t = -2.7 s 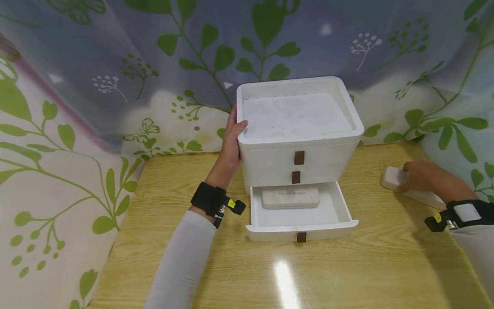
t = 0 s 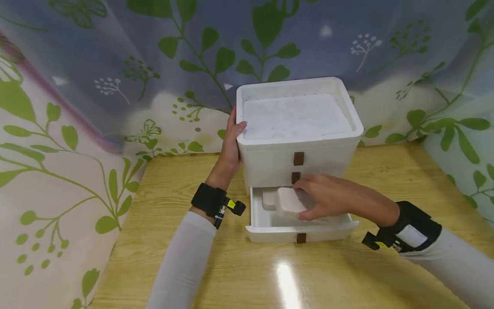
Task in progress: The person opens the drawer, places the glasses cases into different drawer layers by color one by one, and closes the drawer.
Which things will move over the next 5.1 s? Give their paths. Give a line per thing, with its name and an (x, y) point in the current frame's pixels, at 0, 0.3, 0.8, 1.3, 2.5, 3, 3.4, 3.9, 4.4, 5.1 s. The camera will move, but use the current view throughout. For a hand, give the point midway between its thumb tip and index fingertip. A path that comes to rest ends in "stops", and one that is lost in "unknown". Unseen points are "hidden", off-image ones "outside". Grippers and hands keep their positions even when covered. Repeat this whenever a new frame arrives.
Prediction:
beige glasses case: (311, 204) (309, 206) (308, 209) (306, 211) stops
right hand: (294, 200) (293, 202) (295, 213) (293, 216) (292, 213) (289, 231) (293, 241) (302, 251) (298, 251) (293, 242)

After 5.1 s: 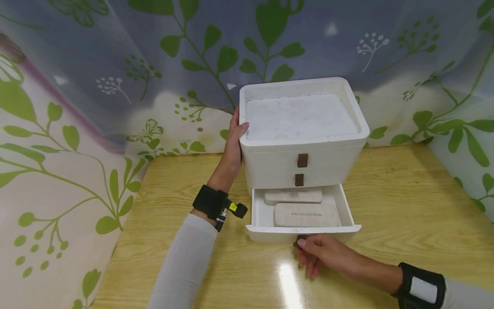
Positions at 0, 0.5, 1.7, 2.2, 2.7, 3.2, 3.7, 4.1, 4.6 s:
white plastic drawer with brown pull tab: (303, 227) (302, 224) (300, 203) (299, 197) (298, 193) (297, 190) stops
right hand: (296, 245) (297, 243) (300, 218) (298, 210) (297, 205) (296, 201) (295, 199) (293, 201) (300, 201)

